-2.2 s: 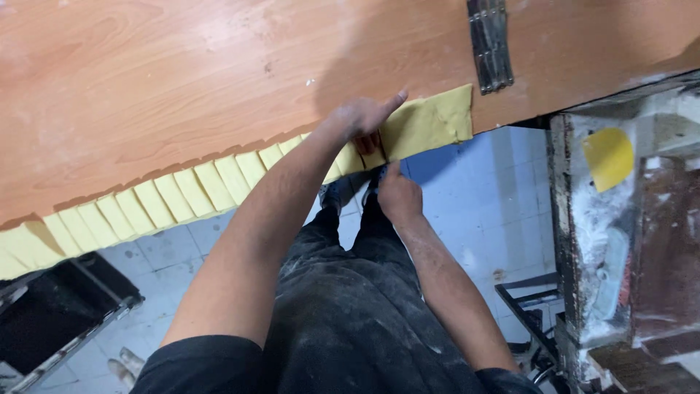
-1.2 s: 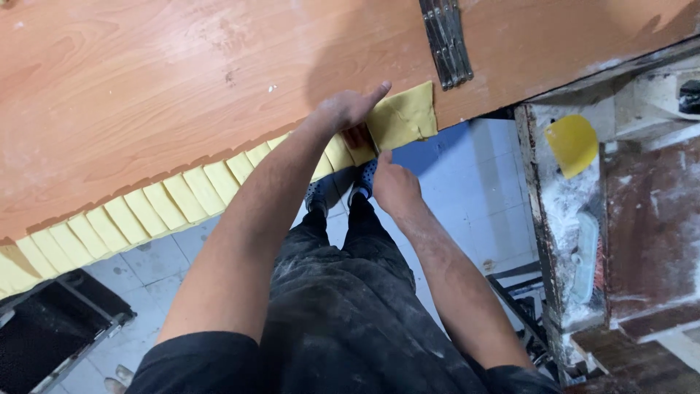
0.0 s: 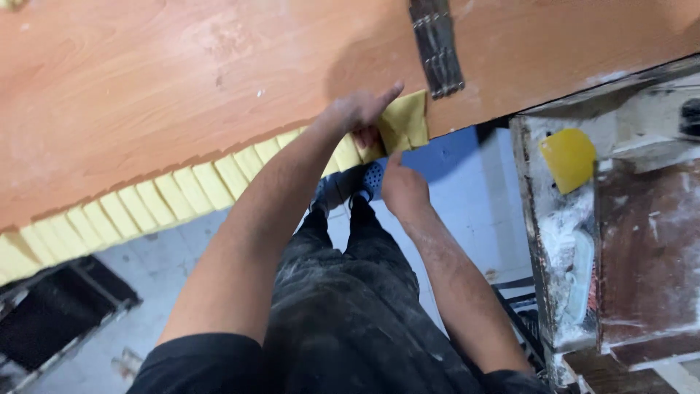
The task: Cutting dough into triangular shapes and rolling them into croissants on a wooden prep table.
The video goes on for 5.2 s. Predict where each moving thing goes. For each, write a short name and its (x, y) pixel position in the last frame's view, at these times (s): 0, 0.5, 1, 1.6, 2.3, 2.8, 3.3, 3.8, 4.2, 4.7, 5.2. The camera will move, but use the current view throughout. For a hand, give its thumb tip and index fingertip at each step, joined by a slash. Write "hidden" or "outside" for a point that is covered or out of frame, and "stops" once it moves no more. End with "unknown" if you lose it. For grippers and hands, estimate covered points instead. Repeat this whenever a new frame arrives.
steel kitchen knife: (387, 140) (396, 139) (440, 156) (407, 138) (403, 149) (424, 144) (417, 146) (414, 155) (477, 105) (510, 43) (510, 43)
triangular dough offcut: hidden hidden (376, 101) (345, 35) stops
thin dough sliver: hidden hidden hidden hidden hidden hidden hidden hidden (467, 111) (499, 46) (499, 46)
small dough piece: hidden hidden hidden hidden hidden hidden hidden hidden hidden (365, 122) (327, 66)
left hand: (401, 83)/(373, 132) (389, 73)/(370, 127) (372, 111)/(370, 103) (421, 77)/(391, 134) (413, 81)/(391, 134) (434, 92)/(413, 135) (437, 95)/(404, 135) (418, 123)/(396, 124) (389, 142)/(386, 123) (356, 115)/(358, 103) (331, 65)/(334, 58)
right hand: (394, 177)/(404, 150) (398, 171)/(410, 169) (432, 181)/(443, 177) (410, 172)/(425, 156) (402, 175)/(413, 171) (422, 174)/(433, 169) (418, 182)/(431, 154) (413, 174)/(425, 168) (466, 127)/(476, 128) (417, 149)/(426, 128) (391, 102)/(395, 95)

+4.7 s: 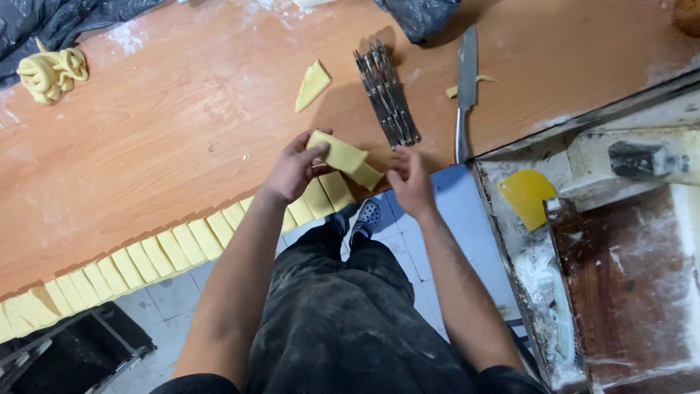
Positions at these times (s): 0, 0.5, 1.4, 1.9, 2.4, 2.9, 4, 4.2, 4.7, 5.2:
tapered dough offcut: hidden (365, 127) (312, 58) stops
small dough piece: (337, 151) (300, 105) (288, 118) (322, 143) (380, 136) (387, 129) hidden hidden hidden hidden
rectangular dough piece: (366, 175) (366, 175) (365, 118) (390, 97) (423, 94) (457, 62) (400, 94) (389, 132) (360, 130) (360, 130)
rectangular dough piece: hidden hidden hidden hidden hidden hidden (339, 161) (339, 161) (339, 165) (356, 167)
left hand: (326, 146)/(329, 134) (303, 104)/(307, 96) (287, 115)/(288, 114) (323, 140)/(320, 136) (389, 133)/(373, 121) (396, 124)/(378, 118) (418, 135)/(386, 118) (407, 157)/(377, 148) (336, 182)/(332, 152) (343, 194)/(343, 186)
right hand: (394, 169)/(403, 147) (362, 129)/(366, 121) (372, 130)/(383, 116) (417, 65)/(370, 87) (434, 60)/(379, 78) (462, 37)/(408, 49) (426, 49)/(363, 79) (392, 115)/(385, 129) (378, 145)/(382, 113) (386, 171)/(380, 172)

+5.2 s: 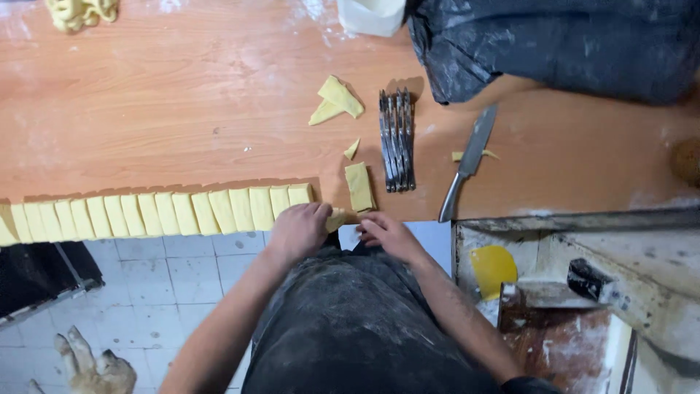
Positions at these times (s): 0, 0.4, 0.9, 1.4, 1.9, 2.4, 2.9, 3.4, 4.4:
steel kitchen knife: (469, 161) (469, 161) (469, 161) (469, 161) (469, 161) (469, 161) (493, 148) (527, 137) (514, 161)
rectangular dough piece: (340, 218) (348, 229) (337, 223) (382, 252) (324, 221) (296, 199) (297, 207) (297, 207) hidden
left hand: (319, 229)/(322, 221) (341, 259)/(340, 237) (331, 230)/(335, 213) (360, 193)/(363, 180) (282, 183)/(281, 176) (272, 203)/(275, 194) (285, 204)/(289, 195) (332, 178)/(348, 155) (307, 164)/(299, 153)
right hand: (367, 222)/(361, 218) (370, 202)/(341, 199) (365, 200)/(349, 198) (397, 243)/(396, 230) (339, 219)/(349, 204) (330, 206)/(335, 183) (475, 178)/(492, 174) (485, 162)/(518, 148) (320, 145)/(308, 130)

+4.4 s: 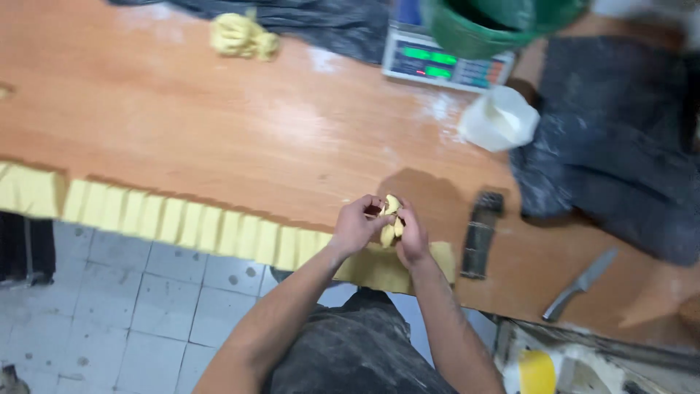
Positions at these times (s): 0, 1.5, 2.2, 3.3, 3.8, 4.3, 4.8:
bunch of dough scraps: (390, 219) (24, 71) (271, 40) (263, 27) stops
tangled pile of dough trimmings: (243, 37) (257, 44) (269, 58) (311, 38) stops
dough triangle: hidden hidden (33, 148) (33, 148) (33, 148) (14, 171) outside
left hand: (390, 223)/(384, 211) (77, 111)/(23, 84) (249, 47)/(262, 44) (7, 151)/(4, 132) outside outside outside
right hand: (402, 211)/(392, 195) (261, 70)/(266, 50) (243, 74)/(275, 50) (31, 135)/(55, 122) outside outside outside

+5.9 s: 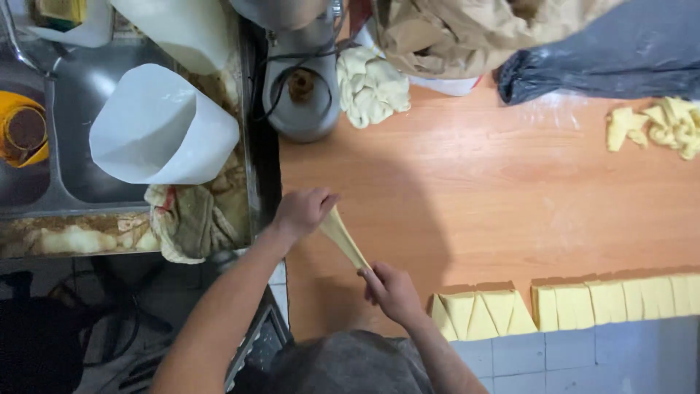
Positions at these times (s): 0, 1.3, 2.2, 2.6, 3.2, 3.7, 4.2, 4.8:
dough triangle: (339, 233) (353, 166) stops
dough triangle: hidden (436, 325) (397, 305) (376, 294) (336, 202) (343, 186) (343, 186) (350, 196)
left hand: (338, 199)/(325, 202) (367, 303)/(364, 294) (406, 294)/(396, 304) (376, 240)/(367, 246) (363, 164)/(354, 159) (321, 135)/(327, 135) (353, 271)/(349, 264) (340, 171)/(341, 163)
right hand: (364, 270)/(362, 277) (434, 321)/(430, 297) (407, 313)/(405, 329) (395, 316)/(398, 324) (338, 240)/(334, 252) (446, 339)/(427, 311) (459, 327)/(443, 306) (455, 325)/(451, 315)

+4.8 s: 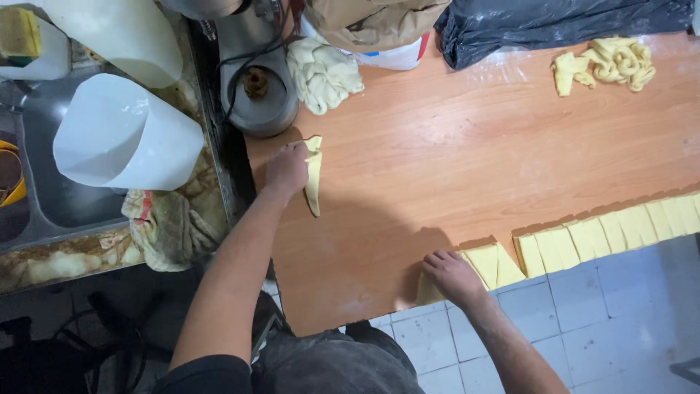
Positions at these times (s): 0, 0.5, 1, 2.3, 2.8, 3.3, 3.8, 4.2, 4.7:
dough triangle: (429, 289) (424, 290) (405, 273) (315, 189) (306, 188) (305, 174) stops
dough triangle: hidden hidden hidden (432, 278) (432, 278) (419, 285) (386, 291) (367, 287) (318, 251)
left hand: (301, 159)/(301, 153) (307, 155)/(305, 148) (401, 277)/(407, 270) (329, 143)/(316, 140) (319, 137)/(307, 127) (378, 297)/(373, 293) (392, 279)/(392, 289) (380, 265)/(375, 280) (296, 198)/(295, 206)
right hand: (432, 279)/(427, 271) (432, 289)/(426, 283) (437, 287)/(430, 275) (322, 224)/(317, 236) (379, 265)/(383, 264) (429, 281)/(420, 271) (414, 303)/(397, 306) (387, 314)/(386, 325) (340, 283)/(338, 294)

